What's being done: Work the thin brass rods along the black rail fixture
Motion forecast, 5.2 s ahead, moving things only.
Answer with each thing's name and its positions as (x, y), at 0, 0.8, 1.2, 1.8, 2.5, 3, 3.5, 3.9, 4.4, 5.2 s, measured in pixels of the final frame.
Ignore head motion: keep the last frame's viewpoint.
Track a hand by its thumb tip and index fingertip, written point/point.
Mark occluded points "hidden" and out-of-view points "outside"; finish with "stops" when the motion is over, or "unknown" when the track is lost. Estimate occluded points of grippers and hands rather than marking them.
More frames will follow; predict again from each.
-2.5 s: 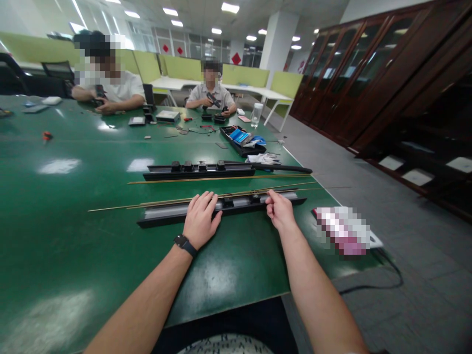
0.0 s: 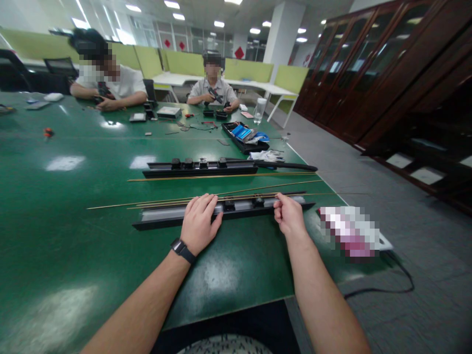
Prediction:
thin brass rod: (238, 199) (244, 198) (246, 198) stops

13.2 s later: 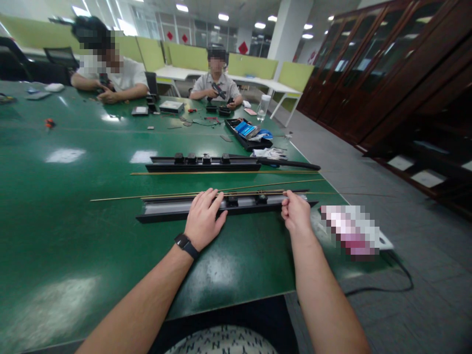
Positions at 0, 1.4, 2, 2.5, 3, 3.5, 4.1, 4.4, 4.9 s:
thin brass rod: (255, 194) (257, 195) (257, 195) (258, 194) (256, 195) (252, 194) (250, 194) (250, 194) (236, 196)
right hand: (287, 189)/(285, 193) (290, 189)/(287, 193) (287, 189)/(287, 194) (287, 188)/(288, 195) (281, 188)/(279, 195) (280, 188)/(279, 195) (278, 188)/(280, 196) (280, 187)/(279, 195) (272, 189)/(273, 196)

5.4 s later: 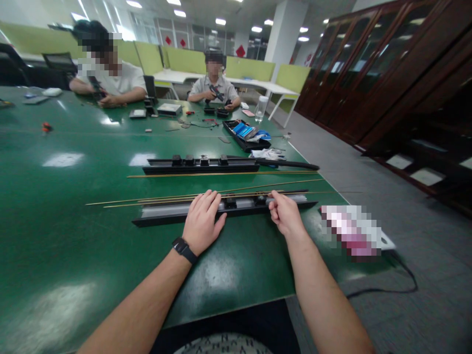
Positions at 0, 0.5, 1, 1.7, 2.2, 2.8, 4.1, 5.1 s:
thin brass rod: (221, 198) (209, 199) (194, 200) (177, 202) (169, 203) (155, 204) (151, 205) (150, 206)

